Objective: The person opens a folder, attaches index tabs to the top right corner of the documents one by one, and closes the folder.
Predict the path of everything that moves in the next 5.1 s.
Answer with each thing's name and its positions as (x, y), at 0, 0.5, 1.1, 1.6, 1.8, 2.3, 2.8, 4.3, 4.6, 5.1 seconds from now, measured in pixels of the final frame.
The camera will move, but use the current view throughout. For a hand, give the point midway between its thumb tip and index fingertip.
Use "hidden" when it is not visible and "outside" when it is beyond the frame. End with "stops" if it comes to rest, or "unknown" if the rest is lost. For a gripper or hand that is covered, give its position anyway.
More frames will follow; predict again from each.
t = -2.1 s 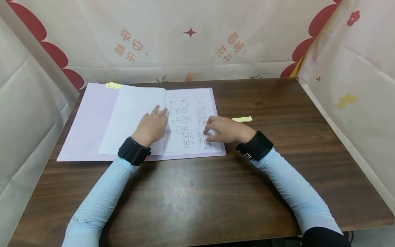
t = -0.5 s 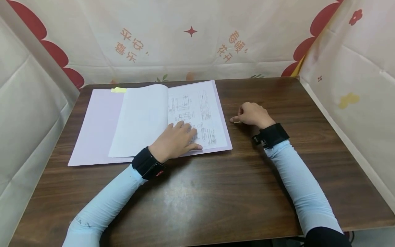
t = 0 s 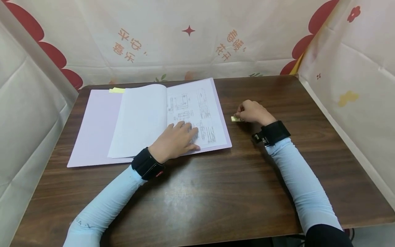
yellow index tab: (236, 119) (236, 119) (248, 117) (248, 116) (249, 117) (249, 116) (249, 117) (260, 111) (260, 107) (250, 102)
left hand: (204, 141) (211, 136) (249, 134) (250, 133) (250, 132) (252, 132) (249, 134) (250, 136) (251, 132) (222, 129)
right hand: (244, 117) (247, 114) (253, 111) (255, 111) (255, 110) (254, 115) (257, 115) (266, 108) (263, 106) (251, 102)

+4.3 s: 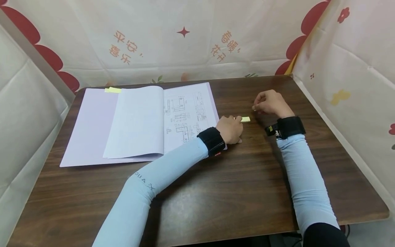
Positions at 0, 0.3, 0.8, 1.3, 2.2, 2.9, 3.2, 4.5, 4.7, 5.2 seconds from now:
yellow index tab: (255, 109) (255, 105) (246, 100) (214, 91) (202, 91) (202, 91) (202, 91) (204, 90) stops
left hand: (246, 135) (247, 130) (218, 128) (213, 136) stops
right hand: (261, 107) (258, 105) (246, 101) (219, 91) (205, 88) (206, 89) (207, 89) (215, 87) (214, 99) (215, 122)

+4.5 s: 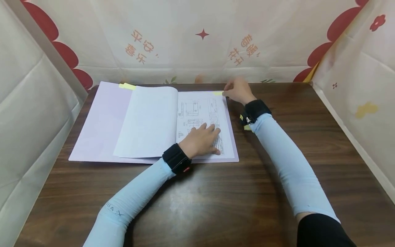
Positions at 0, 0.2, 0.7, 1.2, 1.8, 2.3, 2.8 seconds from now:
lilac folder with documents: (159, 124) (159, 124) (159, 124) (159, 124) (158, 124) (158, 120) (190, 122)
left hand: (226, 142) (226, 142) (226, 143) (177, 126) (82, 130) (80, 102) (171, 100)
right hand: (231, 92) (229, 104) (230, 128) (230, 130) (230, 130) (230, 130) (233, 126)

